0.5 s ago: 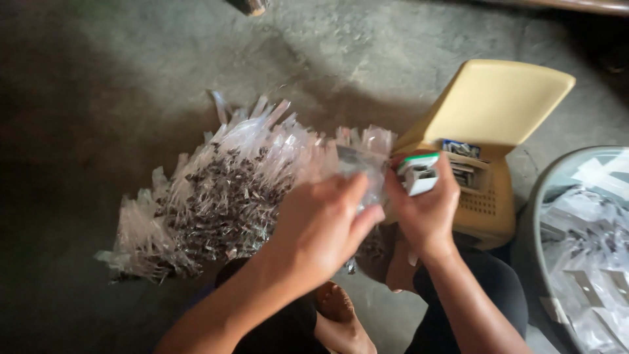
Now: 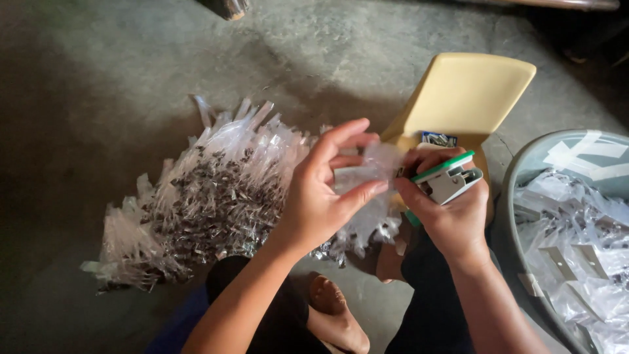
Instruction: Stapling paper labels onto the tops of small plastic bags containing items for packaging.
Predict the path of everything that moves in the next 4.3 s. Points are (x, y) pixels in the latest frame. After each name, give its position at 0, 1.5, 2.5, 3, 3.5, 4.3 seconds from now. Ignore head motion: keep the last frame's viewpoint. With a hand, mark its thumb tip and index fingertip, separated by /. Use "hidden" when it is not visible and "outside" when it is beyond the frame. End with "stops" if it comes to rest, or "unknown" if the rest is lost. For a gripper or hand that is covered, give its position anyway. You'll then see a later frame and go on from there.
green and white stapler: (445, 179) (420, 156) (420, 161) (409, 163) (418, 193) (393, 197)
small clear plastic bag of items: (368, 197) (382, 230) (387, 219) (389, 224) (369, 210) (355, 209)
folded paper label: hidden (367, 203) (380, 194) (377, 194) (372, 180) (353, 190)
left hand: (382, 193)/(365, 126) (387, 205)/(378, 199) (381, 203)/(370, 201) (385, 200)/(376, 196) (366, 189)/(345, 183) (343, 198)/(336, 198)
right hand: (400, 190)/(422, 175) (407, 129)/(409, 158) (424, 127)/(421, 153) (400, 130)/(403, 159) (392, 196)/(406, 190) (383, 202)/(391, 188)

